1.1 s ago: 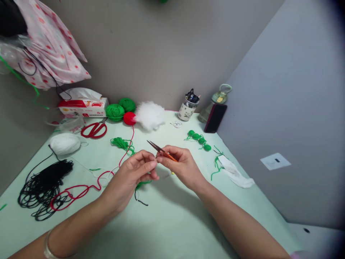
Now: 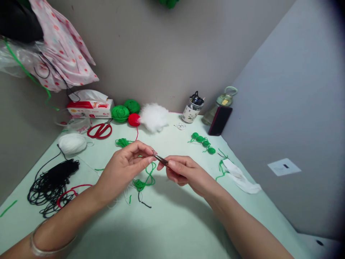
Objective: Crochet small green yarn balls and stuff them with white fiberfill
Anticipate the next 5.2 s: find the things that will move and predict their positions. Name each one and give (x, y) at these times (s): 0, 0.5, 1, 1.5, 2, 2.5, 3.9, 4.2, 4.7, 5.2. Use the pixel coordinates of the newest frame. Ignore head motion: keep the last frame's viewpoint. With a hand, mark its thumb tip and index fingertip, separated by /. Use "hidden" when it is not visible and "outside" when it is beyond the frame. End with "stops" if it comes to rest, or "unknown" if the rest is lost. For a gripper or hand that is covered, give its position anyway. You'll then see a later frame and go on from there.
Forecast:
orange-handled thread snips: (166, 164) (168, 170) (168, 174) (166, 171) (163, 169) (164, 172) (164, 178) stops
small bent metal wire piece: (155, 155) (155, 159) (153, 160) (153, 159) (153, 160) (153, 161) (153, 165) (152, 165) (152, 161) (151, 162)
left hand: (156, 156)/(153, 156) (156, 157)/(153, 158) (154, 157)/(152, 157) (154, 156)/(151, 159) (154, 156)/(150, 160) (156, 158)/(151, 161) (156, 161)/(151, 165) (157, 161)/(150, 167) (154, 158)/(150, 162) (153, 158)/(149, 163)
right hand: (167, 159)/(157, 172) (167, 163)/(159, 176) (168, 165)/(160, 180) (166, 165)/(155, 176) (163, 170)/(155, 176) (165, 168)/(157, 181) (162, 170)/(155, 187) (163, 172)/(155, 188) (165, 168)/(154, 186) (164, 170)/(157, 185)

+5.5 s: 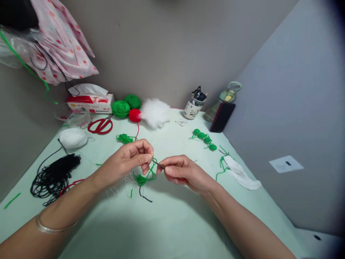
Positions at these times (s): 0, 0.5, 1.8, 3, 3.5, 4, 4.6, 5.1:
orange-handled thread snips: (164, 168) (169, 163) (182, 157) (171, 169) (171, 166) (172, 169) (172, 170) (172, 174)
small bent metal wire piece: (153, 158) (153, 157) (157, 150) (156, 155) (158, 153) (156, 152) (156, 154) (155, 161)
left hand: (154, 155)/(151, 160) (154, 154)/(151, 158) (157, 147)/(155, 155) (156, 152)/(153, 160) (158, 152)/(156, 162) (154, 150)/(157, 158) (152, 153)/(156, 160) (152, 159)/(155, 166)
right hand: (165, 169)/(157, 169) (164, 166)/(161, 169) (180, 145)/(164, 159) (167, 159)/(163, 175) (168, 157)/(165, 174) (168, 158)/(163, 175) (168, 160)/(162, 176) (167, 163)/(164, 185)

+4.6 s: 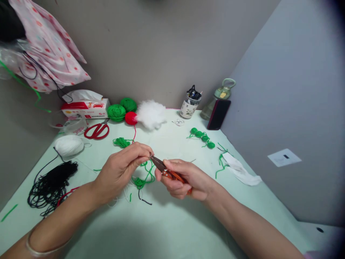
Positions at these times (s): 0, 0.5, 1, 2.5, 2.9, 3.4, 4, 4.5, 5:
orange-handled thread snips: (167, 171) (167, 176) (167, 175) (170, 156) (173, 157) (173, 156) (172, 159) (166, 170) (165, 171)
small bent metal wire piece: (150, 157) (150, 163) (150, 166) (161, 165) (160, 163) (156, 163) (160, 163) (149, 153) (150, 155)
left hand: (146, 156)/(151, 162) (146, 161)/(149, 169) (149, 166)/(149, 166) (164, 168)/(162, 161) (161, 161)/(157, 165) (159, 159)/(153, 160) (160, 162)/(157, 165) (147, 152)/(146, 153) (149, 154)/(148, 155)
right hand: (163, 161)/(157, 179) (162, 164)/(160, 188) (162, 164)/(160, 188) (162, 164)/(167, 171) (161, 163)/(164, 164) (162, 163)/(160, 158) (161, 161)/(163, 160) (164, 156)/(154, 177) (162, 159)/(154, 177)

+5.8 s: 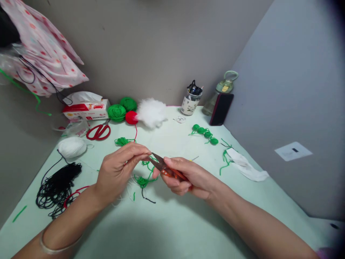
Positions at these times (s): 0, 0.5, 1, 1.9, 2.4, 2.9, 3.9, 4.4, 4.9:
orange-handled thread snips: (167, 170) (162, 164) (161, 164) (171, 153) (169, 158) (163, 164) (168, 171) stops
left hand: (146, 154)/(153, 156) (147, 157)/(155, 161) (148, 159)/(151, 164) (151, 153)/(150, 159) (148, 152)/(147, 159) (150, 154)/(151, 154) (150, 155)/(153, 158) stops
right hand: (163, 157)/(155, 178) (161, 161)/(157, 174) (160, 161)/(160, 177) (173, 149)/(163, 160) (165, 162)/(164, 159) (163, 161)/(158, 178) (164, 160)/(155, 171) (164, 161)/(154, 173) (162, 162)/(152, 175)

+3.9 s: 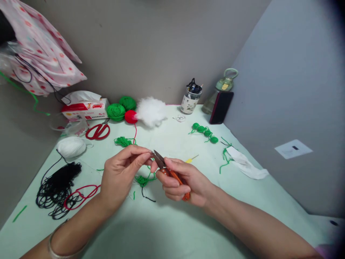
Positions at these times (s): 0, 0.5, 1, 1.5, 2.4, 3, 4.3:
orange-handled thread snips: (168, 170) (167, 170) (166, 171) (163, 163) (165, 159) (169, 169) (170, 170)
left hand: (149, 153)/(152, 156) (149, 156)/(153, 157) (148, 156)/(152, 157) (150, 155)/(156, 158) (150, 155)/(155, 161) stops
right hand: (163, 159)/(154, 170) (163, 160)/(153, 172) (161, 161)/(152, 174) (161, 159)/(152, 172) (164, 161)/(156, 169) (165, 161)/(153, 175) (166, 161)/(158, 178)

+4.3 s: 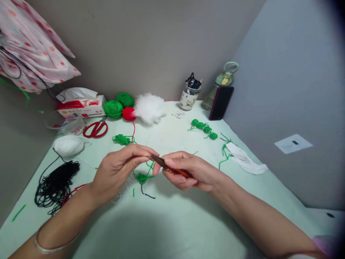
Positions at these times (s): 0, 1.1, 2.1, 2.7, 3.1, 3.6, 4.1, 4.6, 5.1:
orange-handled thread snips: (168, 167) (161, 162) (163, 162) (175, 153) (171, 154) stops
small bent metal wire piece: (150, 156) (150, 157) (150, 155) (157, 158) (157, 158) (157, 160) (156, 164) (153, 156) (155, 159)
left hand: (148, 157)/(153, 161) (147, 154)/(150, 164) (149, 152)/(150, 161) (156, 156)/(157, 161) (155, 159)/(158, 157) (151, 161)/(154, 163) (154, 162)/(154, 170) (151, 151)/(152, 153) (153, 159)/(155, 164)
right hand: (163, 159)/(156, 176) (161, 162)/(157, 176) (159, 164)/(156, 172) (159, 159)/(161, 158) (159, 163)/(161, 165) (157, 164)/(163, 169) (155, 167)/(158, 166) (157, 157)/(159, 160) (155, 159)/(159, 161)

